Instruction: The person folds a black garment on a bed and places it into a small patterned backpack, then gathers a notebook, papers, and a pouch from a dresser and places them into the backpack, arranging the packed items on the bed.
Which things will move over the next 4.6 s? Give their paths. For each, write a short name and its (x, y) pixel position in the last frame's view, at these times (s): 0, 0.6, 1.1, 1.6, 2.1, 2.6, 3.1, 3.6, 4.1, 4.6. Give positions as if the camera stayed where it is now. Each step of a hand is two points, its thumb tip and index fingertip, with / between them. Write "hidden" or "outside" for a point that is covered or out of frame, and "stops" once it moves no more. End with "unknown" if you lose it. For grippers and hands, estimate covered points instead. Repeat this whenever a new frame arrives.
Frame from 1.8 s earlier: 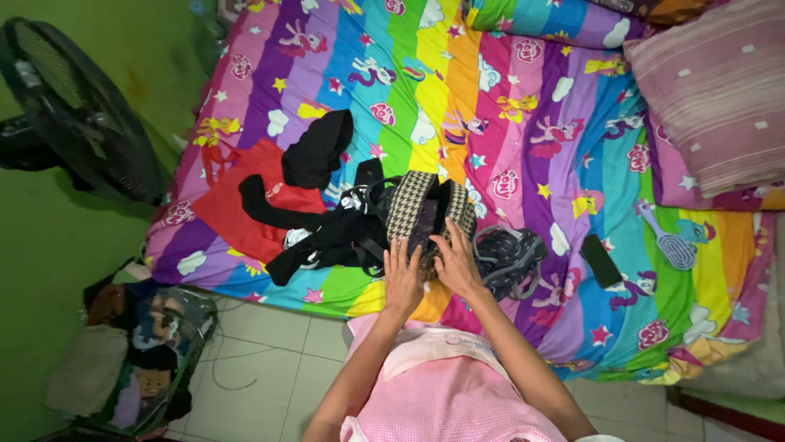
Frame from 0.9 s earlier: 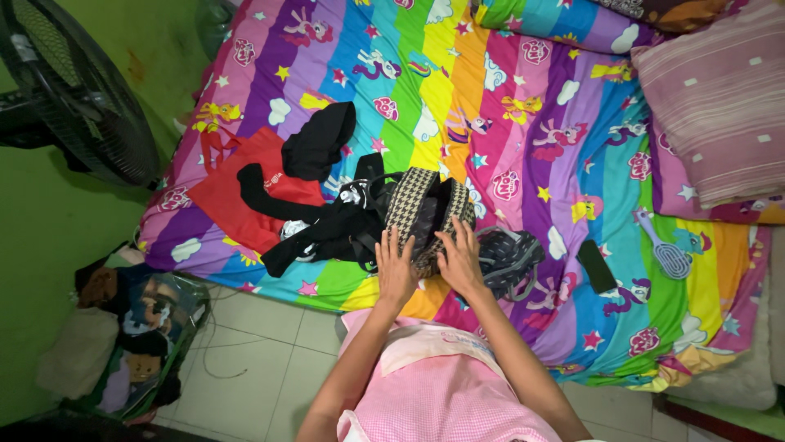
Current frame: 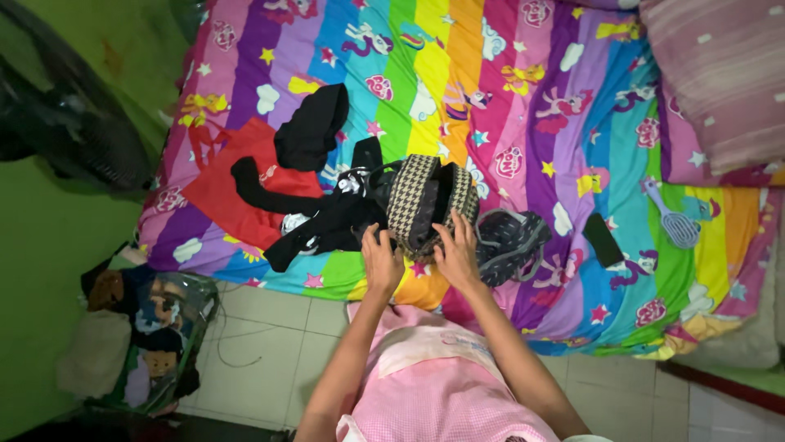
left hand: (398, 250)/(391, 233) (396, 238)/(397, 205) (474, 303)/(495, 277) outside outside outside outside outside outside outside
right hand: (438, 248)/(436, 223) (441, 232)/(444, 225) (483, 314)/(509, 307) outside outside outside outside outside outside outside

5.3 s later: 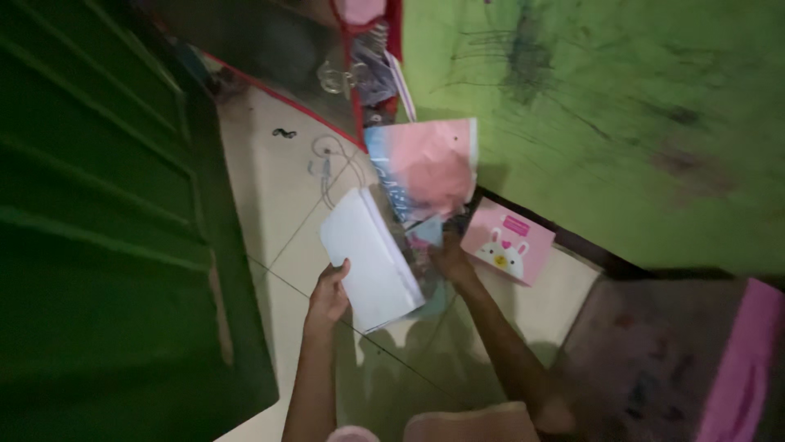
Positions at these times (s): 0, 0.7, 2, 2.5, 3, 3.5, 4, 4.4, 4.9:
stack of white papers: (370, 262) (446, 275) hidden hidden hidden hidden hidden hidden hidden
blue cartoon picture book: (426, 260) (474, 244) hidden hidden hidden hidden hidden hidden hidden
left hand: (345, 263)/(352, 249) (431, 291)/(431, 274) unknown
right hand: (431, 248)/(442, 227) (503, 266)/(533, 234) unknown

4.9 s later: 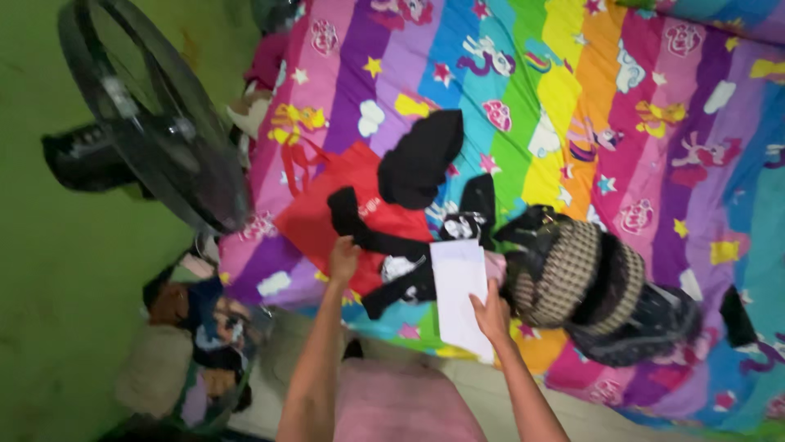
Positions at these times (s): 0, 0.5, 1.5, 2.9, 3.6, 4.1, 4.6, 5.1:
red tote bag: (343, 215) (350, 221) (390, 217) (349, 225) (396, 266) (351, 247) (361, 213) (362, 243)
stack of white papers: (462, 298) (441, 270) (367, 303) (412, 267) hidden hidden hidden hidden
pink bunny box: (495, 266) (488, 273) (473, 287) stops
left hand: (363, 234)/(357, 222) (311, 216)/(300, 199) (369, 254)/(361, 241) (372, 265)/(395, 220) (371, 336)/(422, 306) (343, 298)/(377, 249) (330, 248)/(354, 232) (359, 255)/(368, 248)
right hand: (470, 296)/(488, 280) (456, 278)/(483, 268) (401, 259)/(411, 259) (423, 269)/(422, 263) (412, 268)/(417, 256) (349, 239)/(354, 225) (354, 268)/(353, 255) (425, 194)/(436, 187)

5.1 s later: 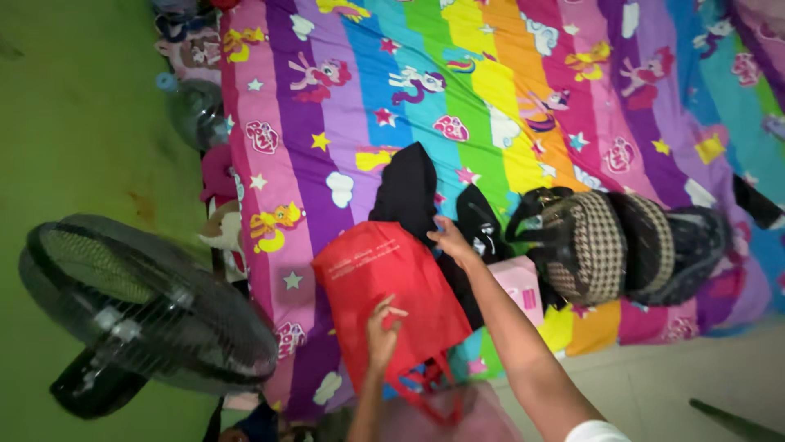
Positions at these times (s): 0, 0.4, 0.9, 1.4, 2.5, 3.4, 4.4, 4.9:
plain black garment: (406, 190) (404, 186) (461, 254) (606, 426) outside outside (585, 357) (578, 346)
left hand: (397, 322)/(402, 313) (383, 313)/(390, 297) (424, 258)/(415, 203) (432, 305)/(434, 278) (444, 306)/(443, 281) (561, 336)/(614, 296) (433, 212)/(450, 213) (433, 213)/(435, 201)
right hand: (426, 234)/(432, 220) (420, 202)/(426, 193) (471, 241)/(465, 227) (655, 278)/(644, 282) (632, 311)/(651, 295) (648, 335)/(769, 245) (672, 394)/(651, 377) (634, 376)/(624, 362)

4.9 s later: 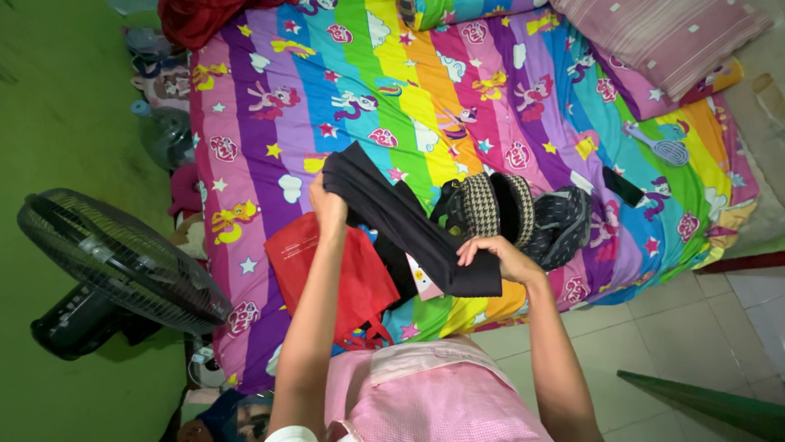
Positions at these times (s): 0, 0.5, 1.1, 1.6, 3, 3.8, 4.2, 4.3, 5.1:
plain black garment: (407, 223) (398, 216) (403, 254) (362, 243) (368, 252) (383, 259) (402, 244) (405, 244) (482, 280)
left hand: (332, 166)/(339, 163) (383, 191)/(388, 177) (373, 225)/(374, 205) (342, 230)/(372, 222) (359, 254)/(368, 239) (366, 243)/(379, 239) (401, 248)/(399, 234) (403, 246)/(401, 234) (477, 243)/(472, 245)
right hand: (483, 277)/(473, 264) (434, 273)/(428, 223) (394, 229)/(386, 214) (380, 278)/(370, 261) (400, 262)/(374, 237) (406, 270)/(402, 254) (411, 236)/(424, 225) (413, 234)/(429, 221) (485, 275)/(481, 261)

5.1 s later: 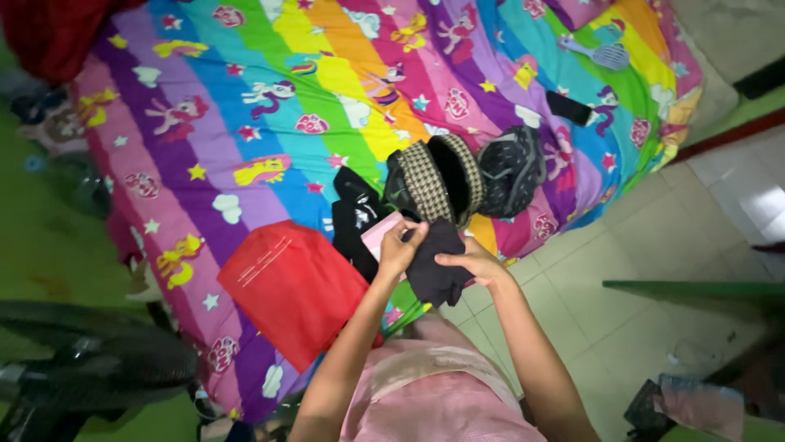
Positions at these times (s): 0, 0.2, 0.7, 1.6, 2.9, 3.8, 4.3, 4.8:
houndstooth backpack: (434, 182) (432, 163) (436, 177) (441, 182) (432, 182) stops
plain black garment: (438, 263) (467, 199) (446, 174) hidden hidden hidden hidden hidden
red tote bag: (292, 291) (292, 291) (292, 291) (292, 291) (292, 291) (292, 289) (295, 290) (268, 283)
pink bunny box: (381, 236) (381, 236) (381, 236) (381, 236) (348, 241) (354, 277) (363, 283) (343, 303)
left hand: (423, 226)/(420, 228) (425, 198)/(426, 194) (418, 198)/(413, 174) (395, 200)/(392, 192) (309, 233)/(305, 240) (353, 319)/(348, 327) (339, 315)/(346, 323) (264, 310)/(254, 284)
right hand: (438, 259)/(432, 243) (469, 199)/(470, 189) (455, 187)/(469, 166) (426, 177)/(422, 172) (381, 244)/(383, 222) (359, 287)/(367, 264) (370, 298)/(378, 274) (357, 305)/(350, 254)

